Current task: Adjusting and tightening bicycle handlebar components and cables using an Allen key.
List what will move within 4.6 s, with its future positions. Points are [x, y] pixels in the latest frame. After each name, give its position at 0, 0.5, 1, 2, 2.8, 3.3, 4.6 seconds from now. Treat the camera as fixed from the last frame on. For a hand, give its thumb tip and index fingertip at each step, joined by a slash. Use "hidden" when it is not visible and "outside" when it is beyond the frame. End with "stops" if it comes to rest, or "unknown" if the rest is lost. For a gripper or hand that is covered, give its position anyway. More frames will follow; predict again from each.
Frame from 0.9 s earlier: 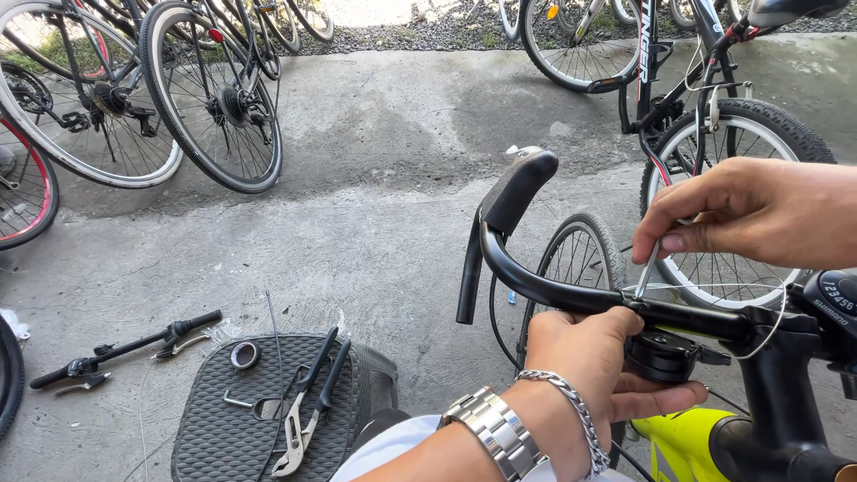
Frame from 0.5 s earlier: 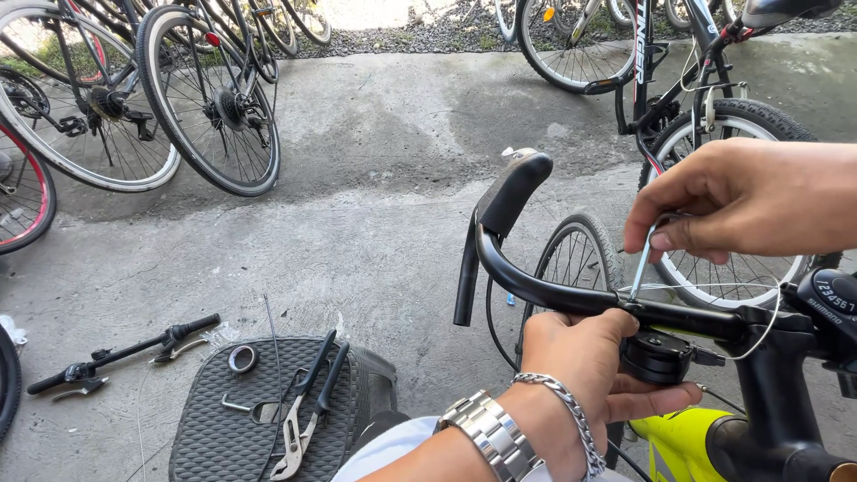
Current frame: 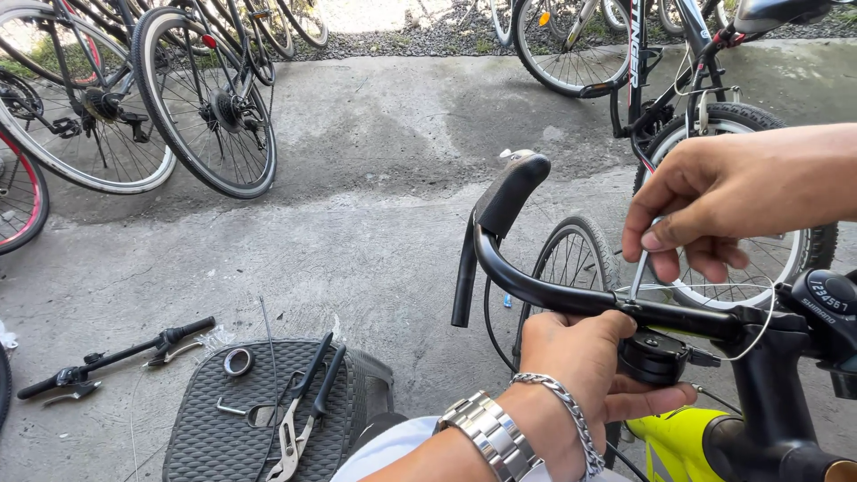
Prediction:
large silver Allen key: [644, 260] [664, 225] [662, 221] [640, 236] [650, 236] [646, 234] [654, 218]
left hand: [631, 321]/[608, 321] [629, 320]/[611, 317] [635, 315]/[616, 311] [638, 317]/[630, 306] [630, 315]/[635, 311] [623, 318]/[637, 317] [619, 329]/[648, 324]
right hand: [651, 242]/[639, 269] [673, 216]/[624, 259] [678, 243]/[629, 248] [647, 241]/[624, 244] [638, 260]/[614, 272] [638, 256]/[611, 276] [616, 266]/[652, 298]

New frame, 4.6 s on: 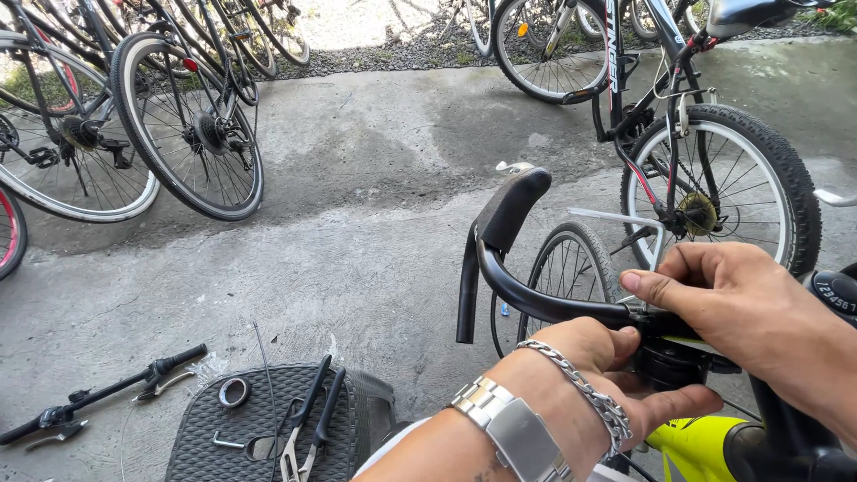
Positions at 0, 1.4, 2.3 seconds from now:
large silver Allen key: [656, 228] [657, 229] [690, 237]
black gear shifter: [669, 361] [674, 361] [650, 372]
left hand: [626, 339]/[655, 332] [639, 338]/[660, 347] [613, 349]/[624, 337]
right hand: [622, 277]/[660, 308] [626, 271]/[657, 303] [707, 252]/[661, 242]

